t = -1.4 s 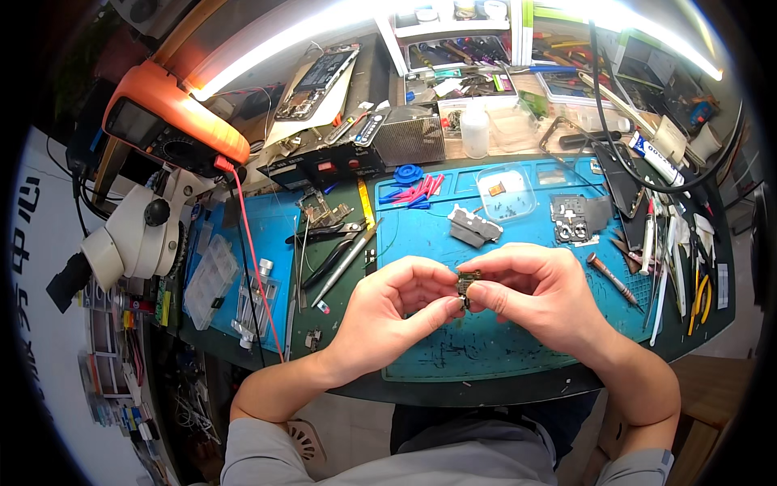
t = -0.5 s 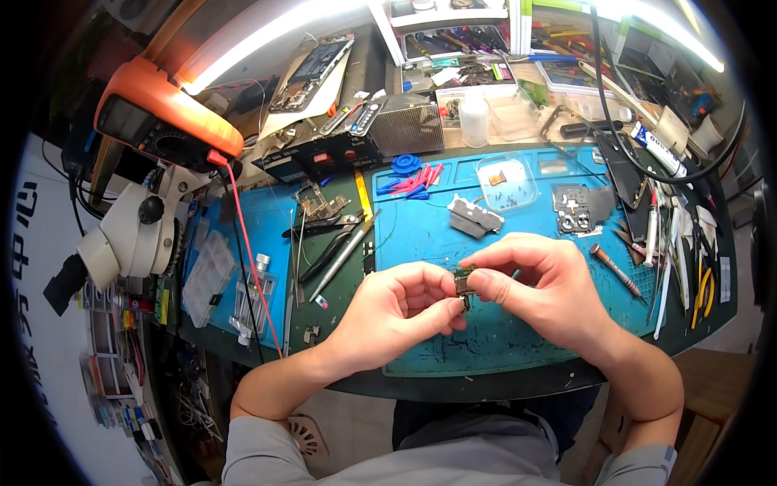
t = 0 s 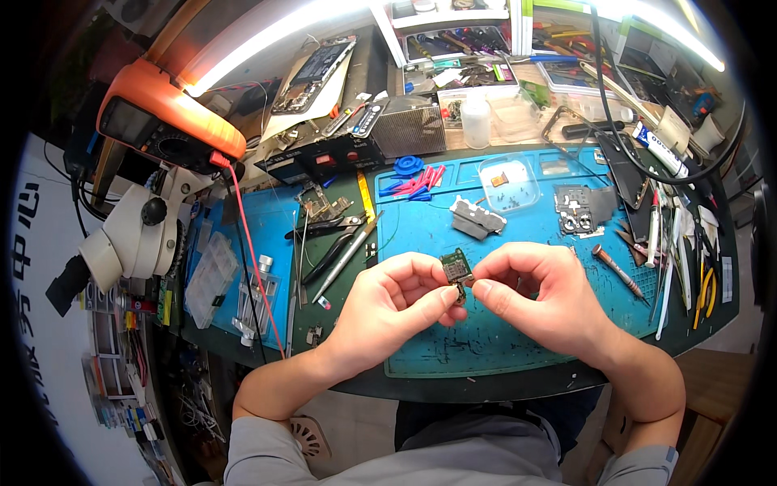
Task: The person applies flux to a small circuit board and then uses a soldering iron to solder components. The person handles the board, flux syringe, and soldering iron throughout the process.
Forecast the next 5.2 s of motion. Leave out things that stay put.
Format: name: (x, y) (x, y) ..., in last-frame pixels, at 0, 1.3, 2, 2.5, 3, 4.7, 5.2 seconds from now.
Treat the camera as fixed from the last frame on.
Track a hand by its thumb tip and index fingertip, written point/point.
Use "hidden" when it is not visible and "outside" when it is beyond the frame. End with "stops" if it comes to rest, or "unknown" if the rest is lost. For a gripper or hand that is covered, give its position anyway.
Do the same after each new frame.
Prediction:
small green circuit board: (455, 266) (466, 274) (489, 279) stops
flux syringe with pink tip: hidden hidden hidden hidden (691, 227) (516, 300) (516, 301)
left hand: (450, 297)/(453, 282) (456, 304)/(459, 296) (466, 332)/(470, 319) (469, 329)/(474, 318) (471, 327)/(477, 313) (442, 354)/(468, 324) (443, 353)/(469, 324)
right hand: (482, 288)/(478, 287) (475, 284)/(476, 274) (504, 262)/(517, 251) (638, 252)/(656, 228) (698, 235)/(703, 221) (539, 272)/(534, 238) (541, 274)/(536, 238)

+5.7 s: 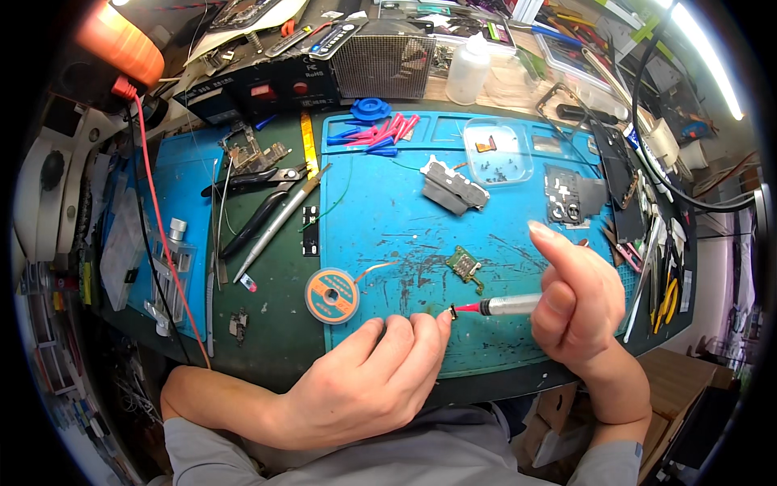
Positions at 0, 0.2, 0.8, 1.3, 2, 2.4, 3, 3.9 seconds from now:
flux syringe with pink tip: (510, 305) (528, 289) (554, 339) (524, 358) (513, 356) (515, 352) (527, 351) (516, 348)
left hand: (407, 348)/(433, 317) (403, 348)/(433, 316) (428, 331)/(432, 308) (427, 331)/(429, 308) (460, 394)/(503, 359) (465, 400)/(508, 361) unknown
right hand: (542, 279)/(544, 234) (548, 293)/(562, 226) (580, 389)/(567, 344) (560, 428)/(546, 392) (552, 425)/(534, 403) (559, 421)/(543, 401) (556, 413)/(547, 398) (557, 410)/(545, 397)

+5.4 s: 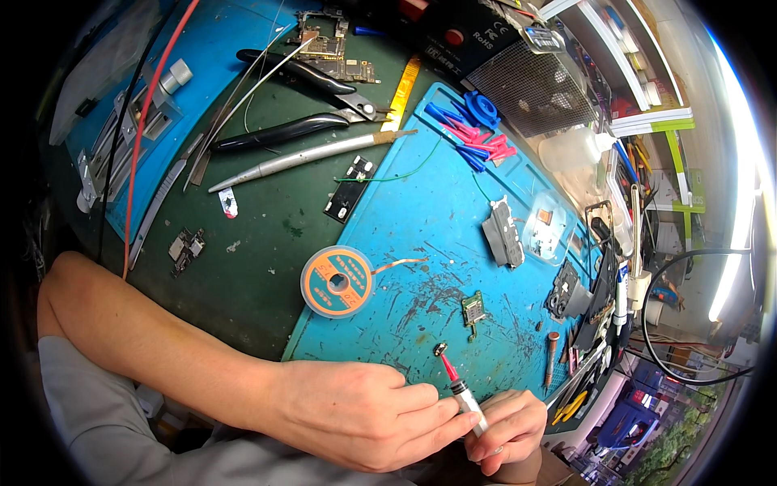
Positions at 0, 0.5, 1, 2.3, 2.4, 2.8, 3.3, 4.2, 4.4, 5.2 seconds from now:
flux syringe with pink tip: (467, 402) (468, 405) (467, 405) (534, 393) (538, 392) (505, 381) (495, 374) (504, 379) (491, 379) (478, 396)
right hand: (484, 466)/(475, 452) (483, 474)/(472, 453) (482, 474)/(472, 455) (549, 425)/(548, 388) (550, 417)/(547, 384) (502, 377)/(509, 370) (491, 368)/(492, 361) (493, 374)/(499, 366) (477, 374)/(488, 363) (460, 387)/(482, 382)

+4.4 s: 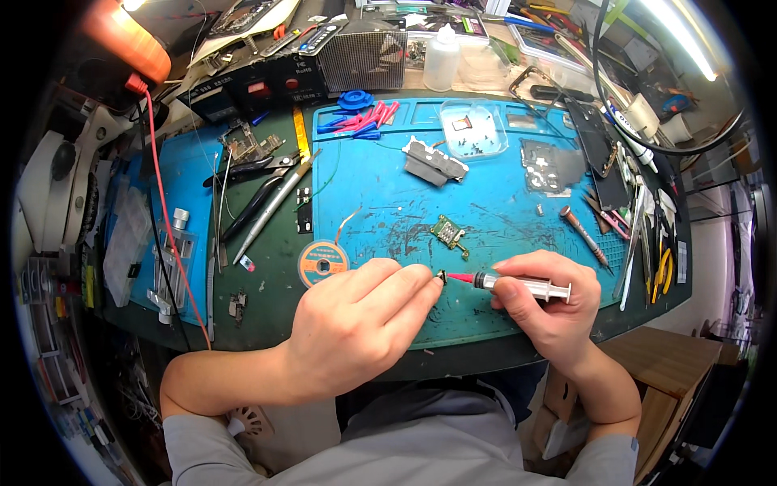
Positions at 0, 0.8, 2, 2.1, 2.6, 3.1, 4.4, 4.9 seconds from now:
flux syringe with pink tip: (512, 286) (507, 307) (489, 326) (497, 328) (653, 248) hidden hidden hidden
silver metal tweezers: hidden hidden hidden hidden (628, 261) (628, 240) (624, 251) (625, 227)
left hand: (409, 310)/(431, 282) (412, 308)/(430, 284) (408, 308)/(429, 283) (409, 308)/(430, 283) (411, 304)/(425, 286) (411, 278)/(420, 263) (390, 199)/(392, 182) (413, 251)/(421, 236)
right hand: (494, 287)/(500, 273) (488, 308)/(498, 291) (478, 327)/(483, 311) (485, 326)/(490, 311) (642, 233)/(654, 218) (630, 235)/(642, 217) (632, 255)/(636, 224) unknown

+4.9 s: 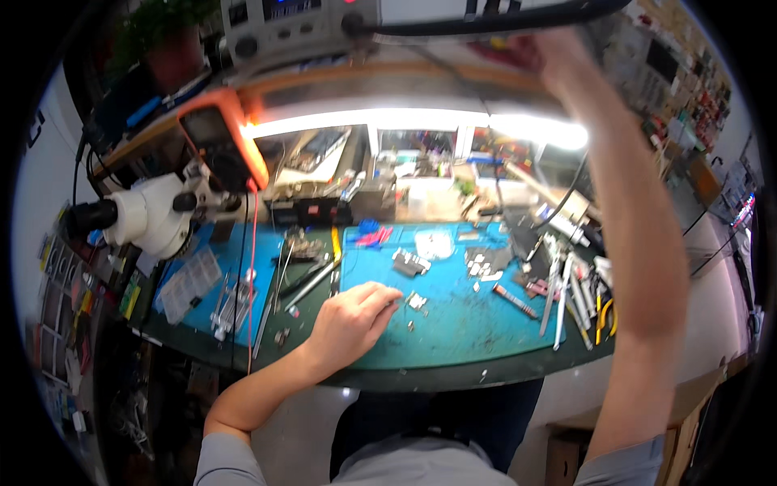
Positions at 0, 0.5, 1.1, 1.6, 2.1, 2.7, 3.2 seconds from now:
blue and yellow soldering iron: (500, 46) (613, 100) (516, 336) (502, 341) (491, 323) (482, 325) (482, 326)
left hand: (391, 308)/(395, 298) (384, 347)/(393, 331) (394, 345)/(398, 331) (389, 348)/(397, 333) (386, 352)/(398, 335) (385, 355)/(402, 334) unknown
right hand: (510, 19)/(508, 24) (643, 139)/(627, 131) (528, 324)/(516, 331) (501, 337)/(501, 334) (499, 312)/(494, 324) (490, 316)/(487, 324) (489, 317)/(487, 326)

